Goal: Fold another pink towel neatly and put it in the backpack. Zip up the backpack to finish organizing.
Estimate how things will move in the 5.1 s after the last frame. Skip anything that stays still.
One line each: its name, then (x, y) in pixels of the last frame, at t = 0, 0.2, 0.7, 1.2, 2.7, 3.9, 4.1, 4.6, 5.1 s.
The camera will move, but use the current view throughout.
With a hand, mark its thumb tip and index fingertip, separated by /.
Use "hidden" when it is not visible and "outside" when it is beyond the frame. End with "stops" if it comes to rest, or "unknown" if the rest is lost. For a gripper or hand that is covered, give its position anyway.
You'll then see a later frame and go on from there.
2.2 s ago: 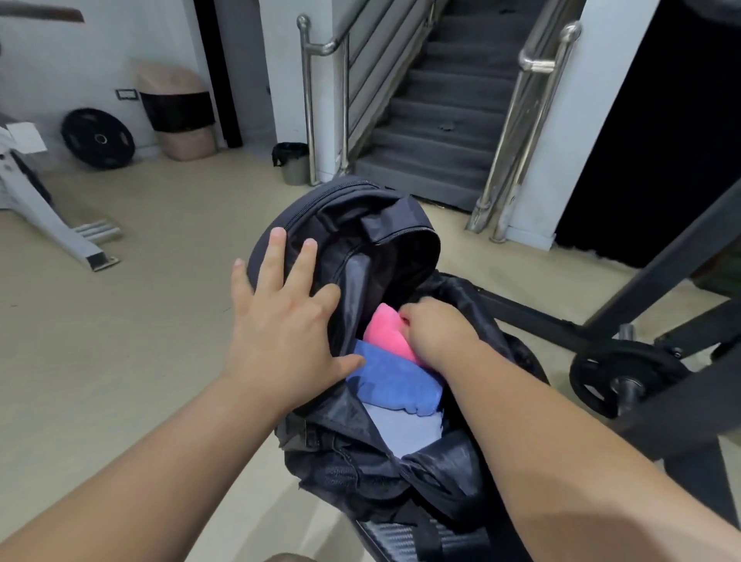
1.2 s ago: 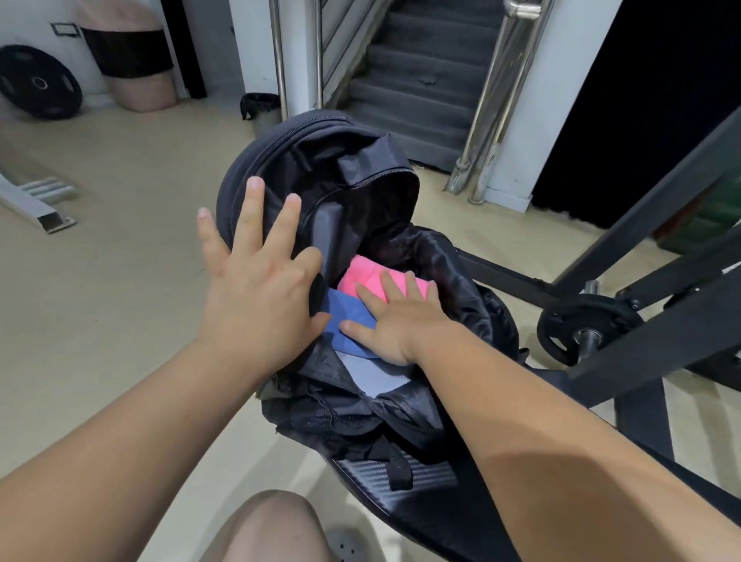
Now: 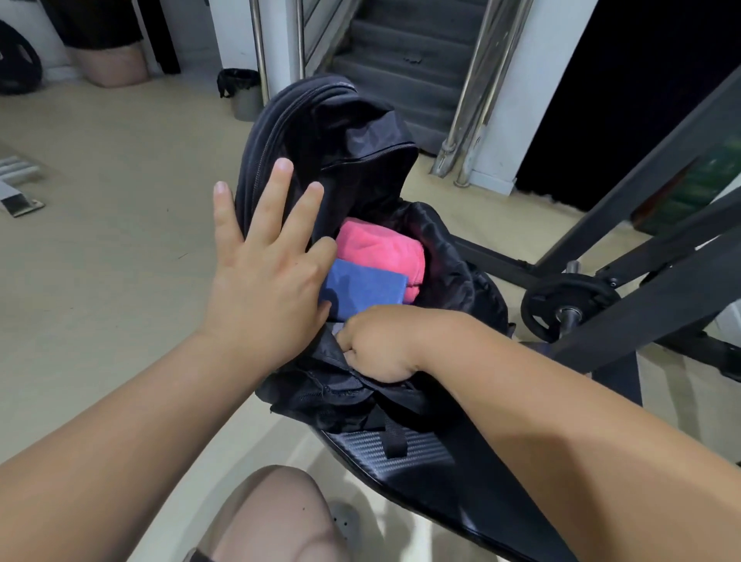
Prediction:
black backpack: (365, 261) (368, 263) (363, 262) (379, 290) (596, 406) (648, 427) (657, 429) (671, 433) (657, 436)
left hand: (312, 295)/(302, 259) (319, 297)/(311, 264) (390, 377)/(365, 348) (453, 472)/(375, 356) (691, 508)/(726, 468) outside outside outside outside
right hand: (350, 348)/(347, 354) (358, 354)/(337, 337) (437, 388)/(423, 312) (465, 375)/(473, 351) outside outside outside outside outside

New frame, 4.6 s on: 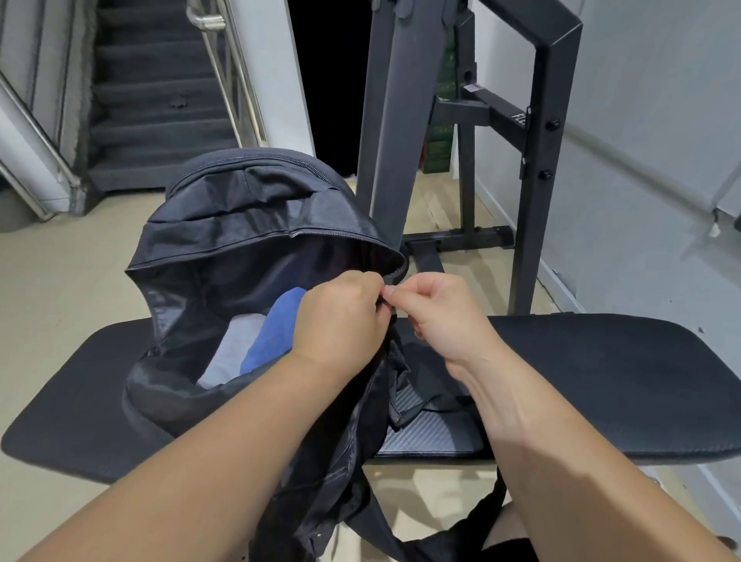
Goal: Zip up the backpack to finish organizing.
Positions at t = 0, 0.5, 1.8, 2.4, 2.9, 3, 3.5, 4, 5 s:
black backpack: (272, 324) (274, 331) (269, 334) (271, 323) (267, 325) (268, 327) (271, 323) (272, 322) (293, 338)
left hand: (381, 301)/(371, 306) (358, 286)/(358, 309) (350, 277)/(352, 303) (355, 244)/(350, 275) (340, 250)/(348, 274) (349, 253)/(355, 279) (351, 238)/(345, 272) (357, 229)/(352, 263) (307, 232)/(291, 245)
right hand: (384, 287)/(390, 304) (368, 322)/(368, 304) (368, 301)/(367, 301) (379, 288)/(377, 293) (375, 285)/(365, 263) (367, 286)/(361, 277) (376, 282)/(382, 290) (381, 264)/(388, 278) (407, 271)/(399, 293)

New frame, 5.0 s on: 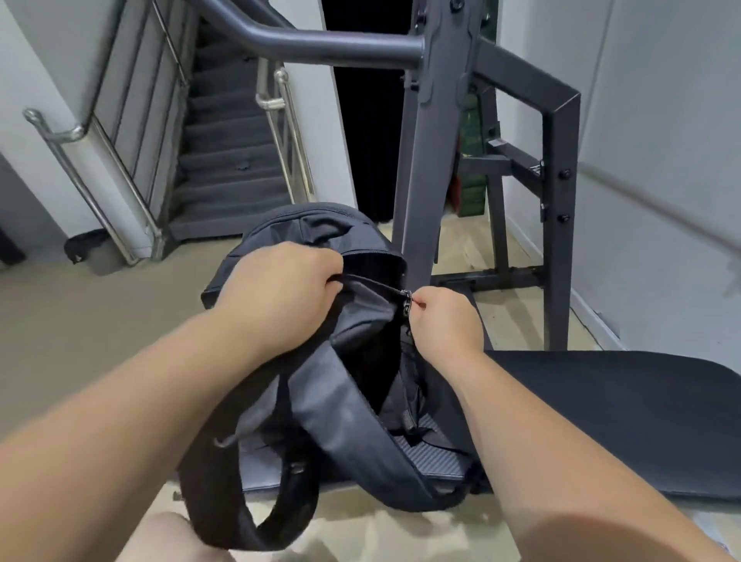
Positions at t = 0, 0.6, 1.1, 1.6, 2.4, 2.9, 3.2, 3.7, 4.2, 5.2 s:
black backpack: (330, 353) (323, 340) (313, 331) (307, 330) (314, 330) (300, 331) (286, 343) (309, 338) (293, 357) (325, 370)
left hand: (342, 270)/(330, 279) (346, 257)/(335, 256) (344, 291)/(328, 288) (321, 267)/(314, 269) (358, 226)/(344, 252) (267, 222)/(254, 253) (259, 245)/(276, 250) (242, 299)/(251, 292) (236, 340)/(245, 331) (216, 357)/(224, 381)
right hand: (425, 303)/(418, 321) (397, 283)/(402, 302) (408, 272)/(412, 276) (402, 248)/(406, 253) (355, 265)/(356, 251) (381, 259)/(388, 259) (292, 265)/(283, 248) (357, 283)/(365, 287) (275, 349)/(285, 331) (304, 357)/(317, 355)

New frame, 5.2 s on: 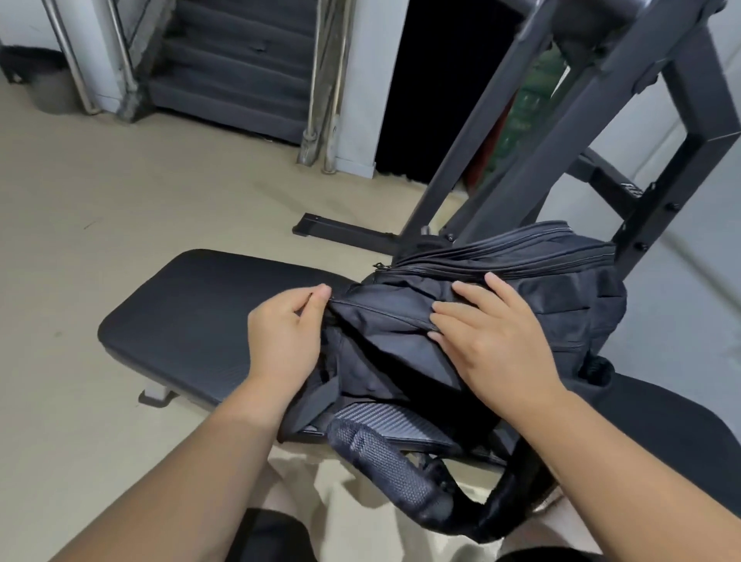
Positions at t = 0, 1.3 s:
black backpack: (463, 342) (487, 354)
left hand: (320, 286)/(320, 315) (509, 407)/(454, 295)
right hand: (440, 320)/(446, 320) (512, 274)/(534, 229)

